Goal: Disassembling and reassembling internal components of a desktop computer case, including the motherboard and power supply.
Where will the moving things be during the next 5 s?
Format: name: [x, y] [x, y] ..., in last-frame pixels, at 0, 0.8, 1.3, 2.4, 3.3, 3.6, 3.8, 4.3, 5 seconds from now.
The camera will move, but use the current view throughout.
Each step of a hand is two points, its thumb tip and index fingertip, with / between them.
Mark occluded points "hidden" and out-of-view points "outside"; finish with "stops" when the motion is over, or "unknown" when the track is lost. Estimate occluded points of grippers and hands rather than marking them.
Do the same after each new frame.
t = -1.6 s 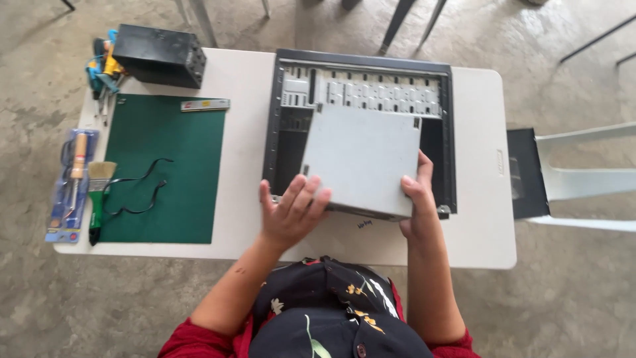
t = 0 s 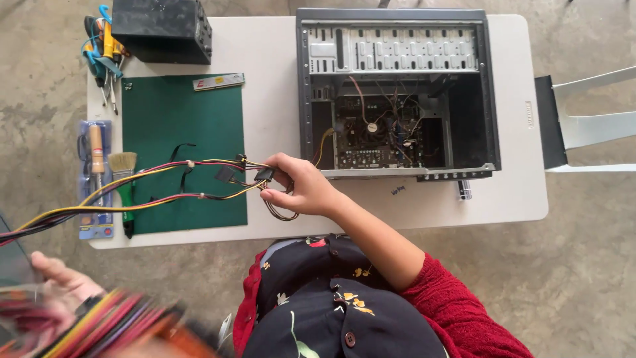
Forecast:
grey power supply with cables: [12, 261] [62, 164] [149, 172] [264, 117] [256, 90] [265, 54] [266, 38] [259, 20] [251, 25]
left hand: [17, 314]/[0, 287] [77, 202]/[77, 196] [137, 218]/[148, 191] [246, 142]/[255, 128] [249, 137]/[243, 107] [268, 90]/[260, 82] [270, 77]/[264, 66] [293, 92]/[301, 59] [230, 165]/[240, 155]
right hand: [263, 192]/[264, 174] [280, 163]/[277, 163] [243, 185]/[239, 151] [271, 137]/[287, 113] [269, 107]/[278, 85] [285, 64]/[283, 42] [293, 42]/[288, 22] [288, 4]/outside [299, 1]/[293, 2]

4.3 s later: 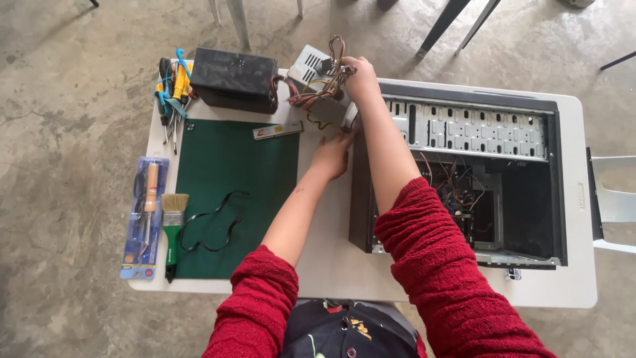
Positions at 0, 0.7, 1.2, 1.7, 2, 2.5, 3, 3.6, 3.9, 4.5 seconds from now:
grey power supply with cables: [318, 82] [309, 85] [317, 85] [313, 92] [323, 108] stops
bundle of thin colored case wires: [449, 179] [449, 179] [449, 179] [449, 179] [449, 179] [449, 179] [449, 179] [449, 179] [449, 179] [455, 207]
left hand: [343, 153]/[355, 124] [274, 222]/[285, 213] [311, 127]/[312, 72] [309, 125]/[306, 91] [319, 137]/[312, 90] [400, 209]/[400, 185] [405, 202]/[398, 187] [404, 230]/[403, 219] [399, 227]/[392, 211] [472, 225]/[474, 209]
right hand: [350, 72]/[335, 64] [360, 70]/[354, 70] [374, 87]/[388, 57] [415, 126]/[426, 96] [471, 172]/[471, 156] [470, 200]/[464, 197] [468, 220]/[465, 214] [476, 235]/[473, 225] [558, 242]/[564, 231] [506, 287]/[524, 283]

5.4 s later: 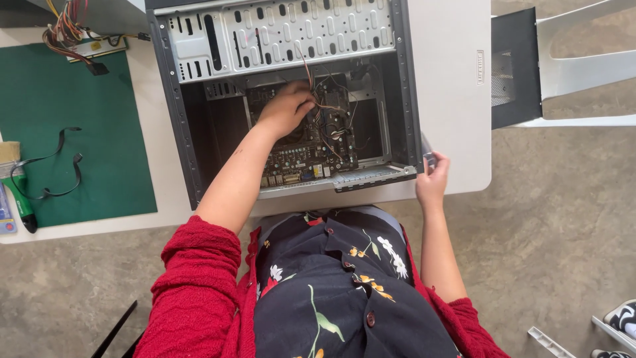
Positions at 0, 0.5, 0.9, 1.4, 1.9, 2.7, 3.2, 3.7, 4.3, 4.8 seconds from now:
screwdriver with dark clear handle: [427, 151] [545, 141] [301, 172] [274, 170] [253, 182] [249, 177] [247, 178] [249, 173] [248, 163] [249, 164]
left hand: [312, 106]/[313, 100] [246, 155]/[242, 136] [225, 178]/[228, 168] [225, 179]/[230, 173] [229, 180]/[230, 160] [263, 184]/[250, 157] [266, 184]/[249, 162] [262, 178]/[256, 157] [253, 173]/[249, 149] [263, 173]/[251, 143]
right hand: [420, 161]/[433, 153] [594, 208]/[599, 204] [320, 192]/[346, 159] [265, 181]/[276, 154] [234, 191]/[226, 170] [227, 188]/[224, 173] [222, 186]/[219, 177] [218, 181]/[214, 158] [231, 173]/[224, 141] [225, 176]/[216, 146]

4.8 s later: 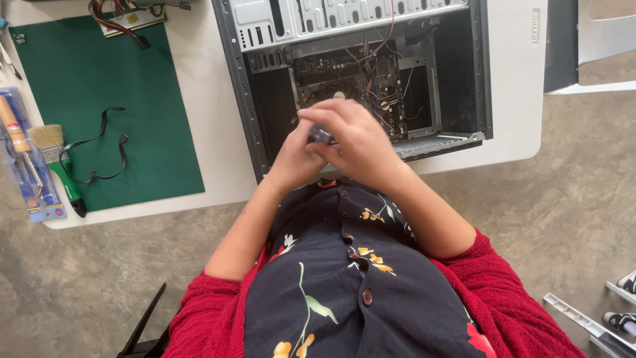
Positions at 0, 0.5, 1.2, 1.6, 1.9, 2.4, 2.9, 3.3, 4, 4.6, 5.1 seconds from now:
screwdriver with dark clear handle: [320, 134] [324, 129] [397, 111] [397, 111] [394, 119] [392, 124] [392, 122] [392, 123] [385, 122] [416, 108] [429, 112]
left hand: [336, 143]/[325, 111] [325, 143]/[313, 102] [313, 148]/[314, 143] [318, 149]/[316, 145] [317, 149]/[315, 145] [320, 149]/[317, 146] [319, 150]/[315, 145] [317, 148]/[313, 145] [299, 187]/[300, 186] [82, 134]/[82, 138] [28, 50]/[25, 43]
right hand: [308, 145]/[304, 114] [312, 143]/[316, 111] [430, 105]/[450, 85] [430, 112]/[451, 92] [425, 123]/[448, 99] [419, 125]/[441, 100] [417, 126]/[441, 101] [417, 127]/[441, 102] [418, 123]/[443, 99] [473, 112]/[483, 108] [470, 140]/[474, 141]

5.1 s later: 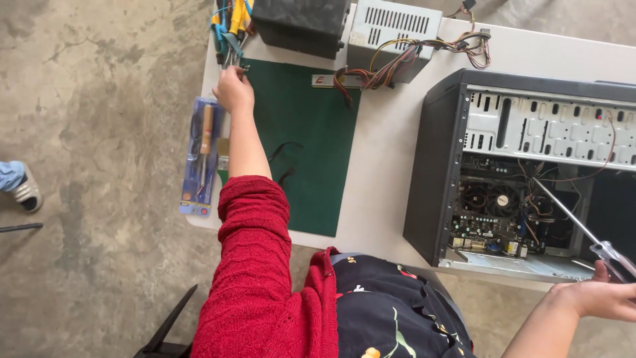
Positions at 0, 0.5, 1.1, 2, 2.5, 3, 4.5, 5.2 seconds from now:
screwdriver with dark clear handle: [594, 241] [586, 231] [582, 238] [586, 246] [461, 240] [361, 179] [486, 218] [486, 218]
motherboard with CPU fan: [497, 207] [497, 207] [497, 207] [497, 207] [497, 207] [497, 207] [492, 193] [524, 210]
pair of thin black cables: [285, 164] [285, 164] [287, 147] [306, 73] [293, 71] stops
left hand: [242, 76]/[243, 71] [260, 136]/[249, 117] [278, 155]/[274, 145] [302, 88]/[299, 46] [380, 254]/[386, 219] [359, 193]/[346, 189] [483, 169]/[448, 175] [490, 196]/[463, 188]
right hand: outside [631, 280]/[635, 271] [635, 278]/outside outside [467, 275]/[485, 292] [409, 259]/[410, 247] [528, 182]/[550, 171] [580, 198]/[583, 192]

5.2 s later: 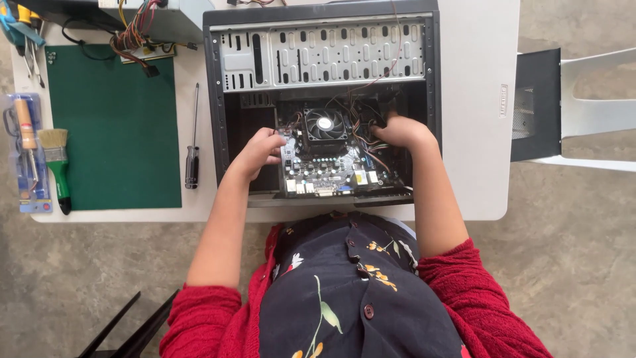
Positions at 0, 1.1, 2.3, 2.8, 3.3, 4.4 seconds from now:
motherboard with CPU fan: [333, 147] [282, 173] [275, 185] [283, 172] [225, 190] [102, 172]
bundle of thin colored case wires: [358, 109] [358, 109] [301, 118] [335, 129] [346, 149] [286, 152]
left hand: [286, 138]/[280, 138] [222, 184]/[221, 175] [208, 195]/[207, 185] [221, 175]/[220, 166] [147, 213]/[149, 204] [19, 186]/[23, 179]
right hand: [374, 126]/[390, 121] [334, 181]/[344, 141] [299, 139]/[291, 135] [320, 120]/[311, 119] [363, 147]/[356, 140] [243, 161]/[247, 154]

